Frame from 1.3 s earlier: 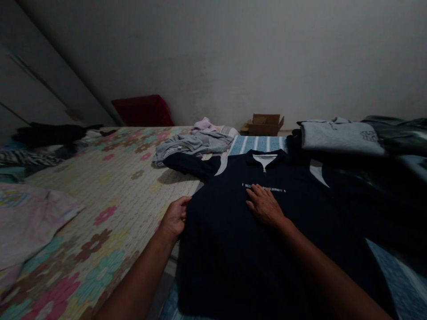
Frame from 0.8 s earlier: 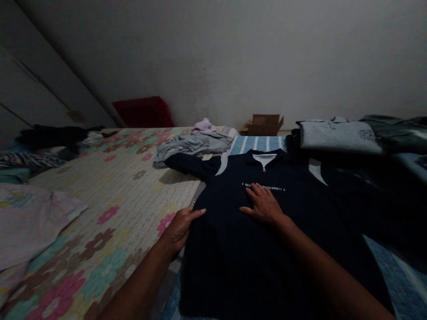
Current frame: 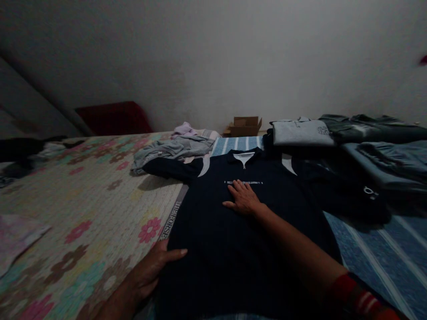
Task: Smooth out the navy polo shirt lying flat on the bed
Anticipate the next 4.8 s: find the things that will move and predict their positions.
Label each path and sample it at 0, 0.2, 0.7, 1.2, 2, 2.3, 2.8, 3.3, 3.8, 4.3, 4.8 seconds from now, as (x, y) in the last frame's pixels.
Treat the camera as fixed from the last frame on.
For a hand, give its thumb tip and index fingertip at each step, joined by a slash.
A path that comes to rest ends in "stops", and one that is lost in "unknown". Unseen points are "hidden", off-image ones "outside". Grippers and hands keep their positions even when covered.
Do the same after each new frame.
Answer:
navy polo shirt: (246, 216) (245, 217) (244, 216) (243, 215) (243, 215) (243, 214) (241, 213) (240, 212) (240, 207) (239, 201) (238, 202)
left hand: (192, 252)/(194, 240) (194, 252)/(193, 242) (193, 254)/(194, 242) (192, 254)/(194, 245) (185, 240)/(180, 241) (258, 209)/(260, 204) (278, 208)/(274, 194) (279, 209)/(274, 194) (276, 191)/(274, 183) (274, 167)/(272, 162) (276, 170)/(271, 164)
right hand: (222, 203)/(228, 186) (222, 203)/(228, 187) (213, 234)/(219, 208) (210, 246)/(214, 217) (262, 237)/(266, 214) (263, 236)/(266, 213) (277, 238)/(278, 215) (283, 240)/(285, 217) (291, 224)/(289, 211) (296, 164)/(295, 163) (290, 162)/(292, 163)

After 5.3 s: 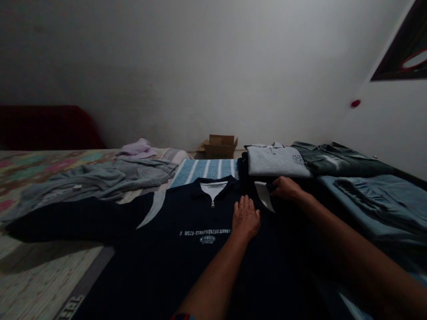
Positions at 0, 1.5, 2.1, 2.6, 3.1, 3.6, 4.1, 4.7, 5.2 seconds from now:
navy polo shirt: (208, 265) (209, 276) (207, 289) (210, 298) (210, 301) (211, 303) (211, 303) (211, 307) (216, 305)
left hand: (258, 210)/(251, 200) (258, 202)/(246, 191) (261, 227)/(251, 211) (261, 266)/(252, 239) (254, 276)/(249, 247) (254, 283)/(248, 250) (255, 288)/(251, 253) (256, 295)/(250, 257) (207, 242)/(197, 225)
right hand: (273, 195)/(272, 194) (262, 211)/(258, 202) (261, 246)/(263, 222) (264, 300)/(267, 255) (266, 317)/(267, 264) outside/(264, 274) outside/(262, 278) outside/(254, 296) outside/(253, 300)

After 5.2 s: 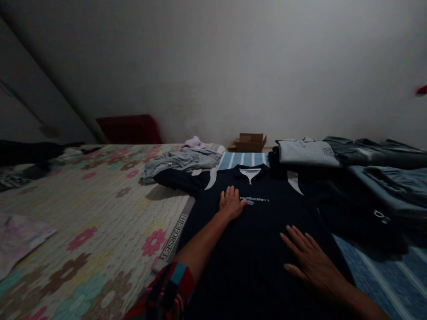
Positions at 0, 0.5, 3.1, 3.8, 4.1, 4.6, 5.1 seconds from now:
navy polo shirt: (254, 235) (251, 232) (247, 224) (251, 233) (254, 235) stops
left hand: (246, 200)/(238, 191) (238, 196)/(230, 190) (232, 177)/(231, 173) (244, 190)/(237, 184) (251, 201)/(243, 192) unknown

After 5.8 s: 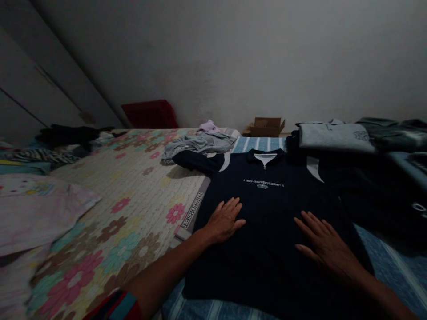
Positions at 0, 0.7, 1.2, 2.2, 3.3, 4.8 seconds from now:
left hand: (244, 221)/(244, 206) (202, 230)/(200, 221) unknown

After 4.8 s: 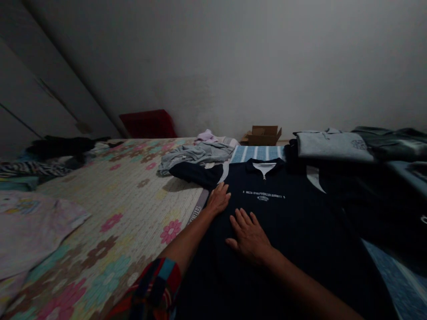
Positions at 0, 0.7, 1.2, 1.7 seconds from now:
left hand: (229, 194)/(229, 186) (234, 203)/(231, 193) stops

